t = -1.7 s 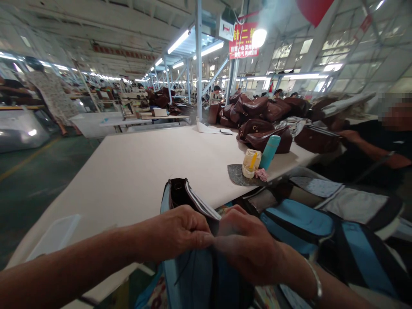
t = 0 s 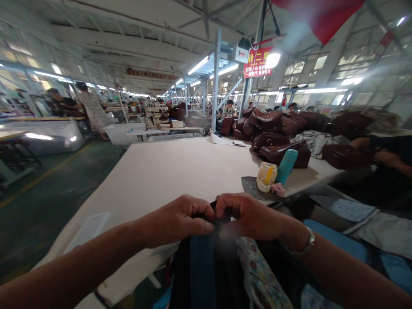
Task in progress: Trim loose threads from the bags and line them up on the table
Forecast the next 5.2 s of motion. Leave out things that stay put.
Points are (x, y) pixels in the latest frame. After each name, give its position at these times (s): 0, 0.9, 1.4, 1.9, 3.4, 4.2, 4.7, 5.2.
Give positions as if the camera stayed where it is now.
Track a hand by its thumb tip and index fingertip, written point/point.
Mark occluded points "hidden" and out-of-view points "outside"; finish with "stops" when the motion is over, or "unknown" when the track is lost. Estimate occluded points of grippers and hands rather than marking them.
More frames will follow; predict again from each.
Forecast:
blue and black fabric bag: (211, 262) (220, 256) (219, 256) (221, 257) (228, 264) (238, 258) (231, 237) (222, 202)
left hand: (213, 229)/(211, 232) (219, 228)/(214, 232) (214, 222)/(212, 233) (210, 225)/(212, 234) (232, 232)/(211, 242) (228, 223)/(211, 234) (227, 200)/(218, 212) (208, 184)/(212, 187)
right hand: (221, 240)/(221, 221) (226, 227)/(226, 220) (224, 220)/(224, 224) (220, 215)/(221, 224) (246, 226)/(232, 223) (234, 231)/(248, 235) (236, 209)/(257, 222) (223, 188)/(232, 198)

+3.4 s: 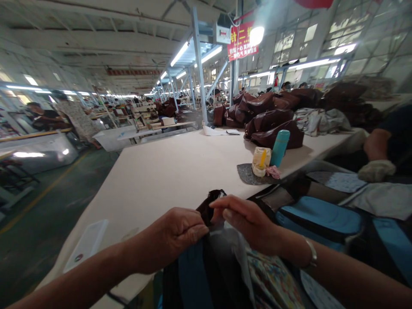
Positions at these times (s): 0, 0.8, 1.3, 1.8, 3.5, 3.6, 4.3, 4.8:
blue and black fabric bag: (206, 260) (215, 253) (204, 234) (199, 197) (183, 247) (176, 258) (192, 244) (201, 239)
left hand: (210, 227)/(190, 240) (203, 219)/(188, 233) (197, 197)/(193, 209) (184, 181)/(190, 183) (172, 251)/(188, 234) (171, 255)/(186, 235) (203, 220)/(200, 218) (203, 212)/(199, 216)
right hand: (225, 218)/(210, 217) (210, 227)/(228, 228) (210, 204)/(233, 214) (198, 184)/(211, 192) unknown

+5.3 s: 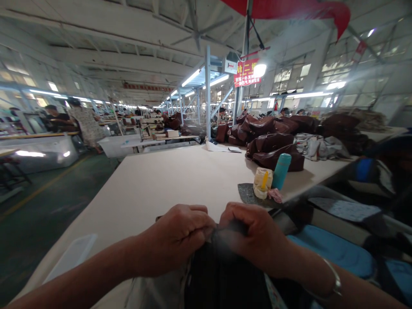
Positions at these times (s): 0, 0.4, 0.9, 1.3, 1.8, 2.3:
blue and black fabric bag: (212, 276) (202, 290) (228, 285) (225, 275) (218, 292) (227, 291)
left hand: (209, 234)/(208, 249) (222, 240)/(202, 259) (219, 240)/(216, 254) (193, 236)/(199, 245) (229, 264)/(219, 269) (230, 264)/(224, 266)
right hand: (227, 236)/(225, 239) (236, 252)/(231, 266) (254, 280)/(232, 241) (238, 254)/(236, 241) (239, 275)/(229, 239) (238, 264)/(230, 240)

